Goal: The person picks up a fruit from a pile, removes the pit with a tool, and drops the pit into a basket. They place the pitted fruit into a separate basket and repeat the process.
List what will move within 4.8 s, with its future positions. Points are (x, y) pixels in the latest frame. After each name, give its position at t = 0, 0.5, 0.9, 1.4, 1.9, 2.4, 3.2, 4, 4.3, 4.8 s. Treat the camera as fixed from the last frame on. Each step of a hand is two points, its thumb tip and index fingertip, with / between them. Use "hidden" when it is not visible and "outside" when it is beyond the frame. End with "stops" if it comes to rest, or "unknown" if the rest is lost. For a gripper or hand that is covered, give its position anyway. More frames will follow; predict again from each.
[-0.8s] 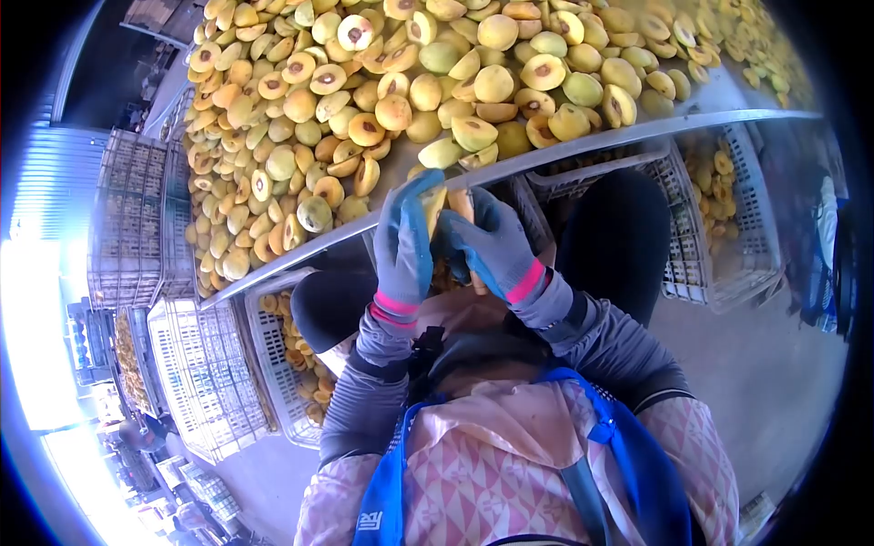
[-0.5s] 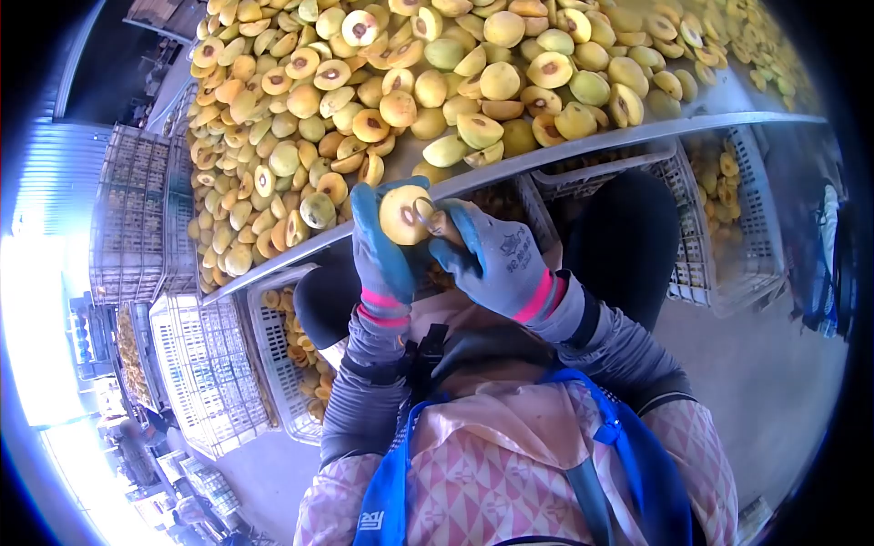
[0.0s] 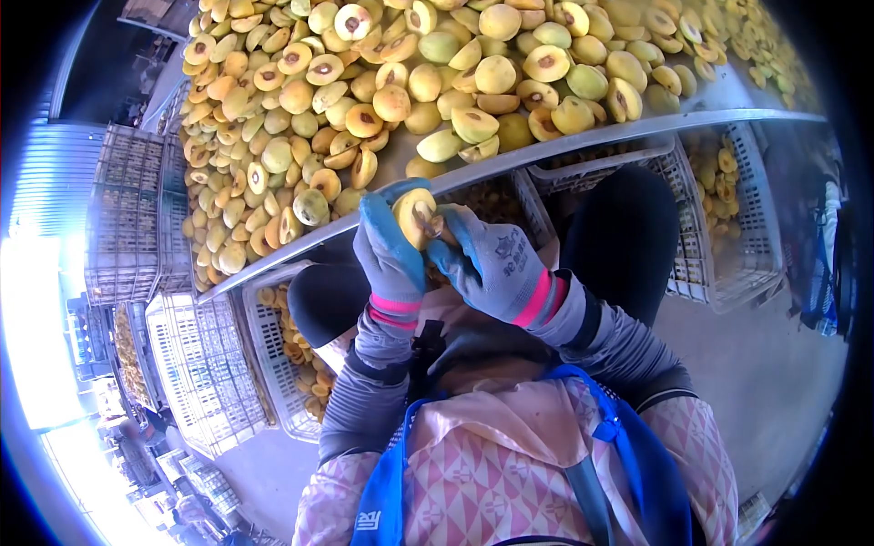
yellow peach half: (414, 217) (415, 227) (424, 231) (434, 233) (436, 237) (405, 258) hidden hidden hidden hidden
yellow peach half: (363, 168) (363, 168) (363, 168) (363, 168) (363, 168) (363, 168) (363, 168) (377, 169) (405, 204) (401, 216)
wooden-handled pitting tool: (438, 228) (436, 243) (434, 253) (430, 264) (425, 275) (421, 285) (453, 262) (450, 215) (433, 210) (422, 225)
left hand: (394, 199)/(405, 185) (431, 213)/(412, 183) (405, 222)/(416, 203) (423, 220)/(434, 211) (423, 224)/(437, 212) (379, 231)/(411, 227) (271, 288)/(261, 277) (389, 165)/(377, 149) (411, 190)/(402, 162) (383, 192)/(395, 183)
right hand: (437, 248)/(445, 215) (431, 261)/(443, 243) (436, 263)/(436, 266) (431, 272)/(431, 278) (438, 264)/(437, 254) (423, 274)/(421, 280) (458, 275)/(465, 253) (451, 235)/(457, 199) (427, 235)/(434, 189) (429, 249)/(431, 204)

